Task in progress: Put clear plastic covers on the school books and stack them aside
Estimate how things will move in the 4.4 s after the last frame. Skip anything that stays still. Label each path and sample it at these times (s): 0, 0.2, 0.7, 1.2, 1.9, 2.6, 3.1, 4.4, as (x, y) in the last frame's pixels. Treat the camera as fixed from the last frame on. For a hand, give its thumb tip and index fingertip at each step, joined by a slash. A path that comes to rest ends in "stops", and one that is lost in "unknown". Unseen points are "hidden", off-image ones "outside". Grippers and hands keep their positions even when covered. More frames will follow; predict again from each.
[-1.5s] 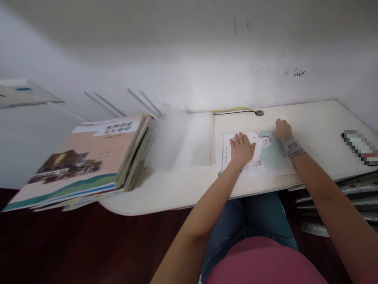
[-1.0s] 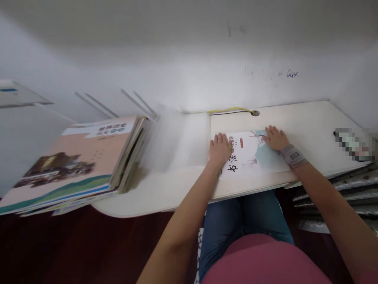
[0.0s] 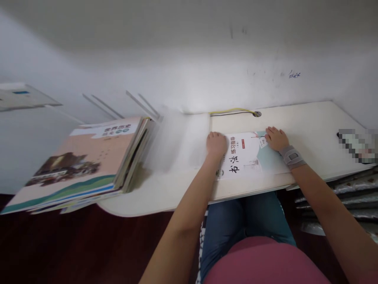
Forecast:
white and teal calligraphy book in clear cover: (253, 155) (253, 154) (252, 151) (251, 142) (255, 151) (259, 151) (300, 123) (284, 121)
left hand: (225, 137)/(221, 135) (222, 137)/(219, 137) (221, 129)/(218, 124) (217, 129)/(216, 133) (238, 138)/(238, 134) (230, 179)/(228, 165) (277, 143)/(273, 135) (199, 158)/(197, 161)
right hand: (267, 135)/(266, 130) (266, 135)/(265, 130) (263, 134)/(261, 129) (274, 126)/(275, 130) (271, 129)/(272, 128) (271, 138)/(269, 132) (292, 155)/(294, 145) (292, 158)/(292, 152)

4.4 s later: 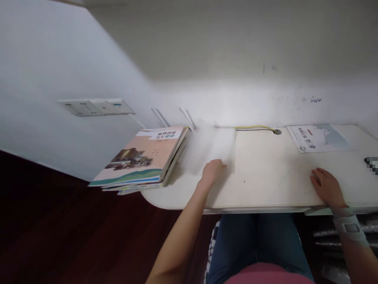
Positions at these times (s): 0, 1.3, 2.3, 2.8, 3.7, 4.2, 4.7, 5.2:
pink history book: (143, 156) (143, 156) (145, 160) (147, 163) (238, 159) (233, 168) stops
clear plastic book cover: (211, 150) (221, 177) (225, 189) stops
left hand: (223, 165)/(221, 168) (209, 184)/(208, 182) (167, 165)/(166, 166) (169, 164)/(167, 162) (218, 165)/(220, 157) (211, 173)/(214, 170) (210, 177)/(207, 169) (212, 177)/(213, 170)
right hand: (312, 177)/(312, 172) (302, 194)/(295, 187) (298, 189)/(297, 182) (298, 190)/(297, 183) (294, 187)/(292, 181) stops

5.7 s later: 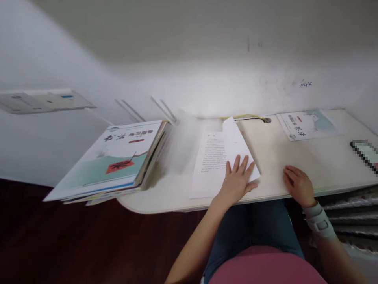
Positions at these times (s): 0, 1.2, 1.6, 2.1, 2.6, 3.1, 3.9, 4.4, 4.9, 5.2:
pink history book: (224, 162) (236, 162) (237, 163) (238, 162) stops
clear plastic book cover: (221, 181) (221, 181) (240, 172) (242, 170) (242, 170) (241, 169) stops
left hand: (256, 185)/(254, 164) (282, 189)/(280, 173) (286, 200)/(283, 180) (274, 173)/(269, 154) (278, 173)/(273, 155) (269, 170)/(267, 154) (270, 172)/(268, 157) unknown
right hand: (284, 176)/(282, 171) (291, 172)/(287, 163) (288, 172)/(286, 163) (285, 173)/(283, 164) (285, 173)/(283, 166) (282, 174)/(280, 167) (285, 171)/(285, 160) (283, 172)/(285, 161) stops

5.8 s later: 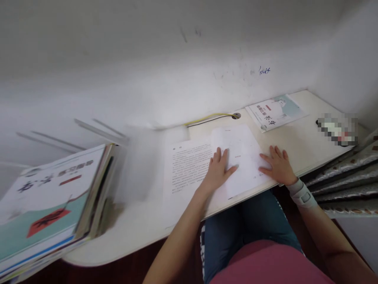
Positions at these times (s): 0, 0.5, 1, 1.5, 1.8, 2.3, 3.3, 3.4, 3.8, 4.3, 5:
pink history book: (214, 167) (217, 167) (219, 166) (220, 167) (219, 167) (219, 169) (216, 168) (217, 168) (217, 166) (220, 166) (223, 165)
left hand: (235, 166)/(225, 150) (241, 166)/(231, 150) (242, 161)/(230, 146) (240, 156)/(228, 143) (243, 154)/(229, 141) (207, 165)/(192, 154) unknown
right hand: (259, 168)/(261, 155) (261, 168)/(262, 155) (261, 167)/(262, 154) (262, 168)/(262, 155) (262, 168)/(262, 155) (263, 167)/(263, 155) (237, 187)/(235, 173) (238, 188)/(235, 174) (237, 184)/(234, 172) (250, 170)/(245, 159) (270, 167)/(269, 157)

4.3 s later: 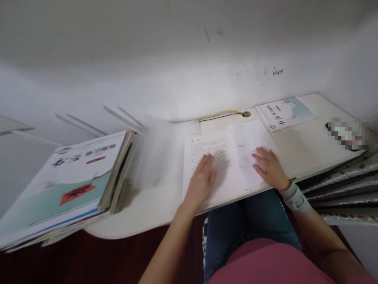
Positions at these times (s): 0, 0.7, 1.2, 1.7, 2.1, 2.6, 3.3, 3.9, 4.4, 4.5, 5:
pink history book: (229, 159) (231, 160) (231, 158) (228, 156) (252, 151) (254, 152) (257, 154) (255, 153) stops
clear plastic book cover: (226, 167) (229, 166) (226, 169) (226, 169) (226, 169) (204, 179) (204, 181) (203, 180) (202, 183) stops
left hand: (216, 171)/(213, 156) (252, 161)/(245, 148) (180, 171)/(177, 166) (196, 156)/(197, 154) (252, 142)/(254, 138) (234, 173)/(231, 163) (240, 175)/(234, 163) (248, 189)/(239, 165) (247, 190)/(239, 167) (247, 190)/(239, 167) (249, 175)/(245, 164)
right hand: (257, 165)/(253, 155) (276, 165)/(276, 156) (240, 195)/(235, 182) (238, 193)/(233, 176) (282, 123)/(263, 127) (278, 151)/(272, 140) (282, 145)/(280, 136) (276, 144)/(274, 141) (275, 145)/(272, 139) (274, 146)/(271, 139) (268, 145)/(261, 133)

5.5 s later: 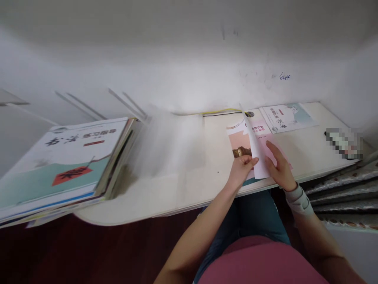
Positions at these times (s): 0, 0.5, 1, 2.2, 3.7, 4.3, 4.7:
pink history book: (258, 151) (254, 150) (247, 151) (243, 157) (243, 158) stops
clear plastic book cover: (204, 175) (196, 175) (186, 174) (198, 175) (201, 174) (198, 175) (196, 176)
left hand: (259, 157)/(255, 166) (220, 164)/(218, 158) (200, 169)/(196, 159) (213, 173)/(216, 169) (227, 178)/(221, 164) (218, 177)/(212, 164) (228, 177)/(219, 163)
right hand: (266, 159)/(265, 142) (236, 174)/(232, 158) (225, 178)/(222, 164) (215, 164)/(212, 159) (233, 161)/(231, 145) (232, 164)/(227, 152) (232, 167)/(227, 156)

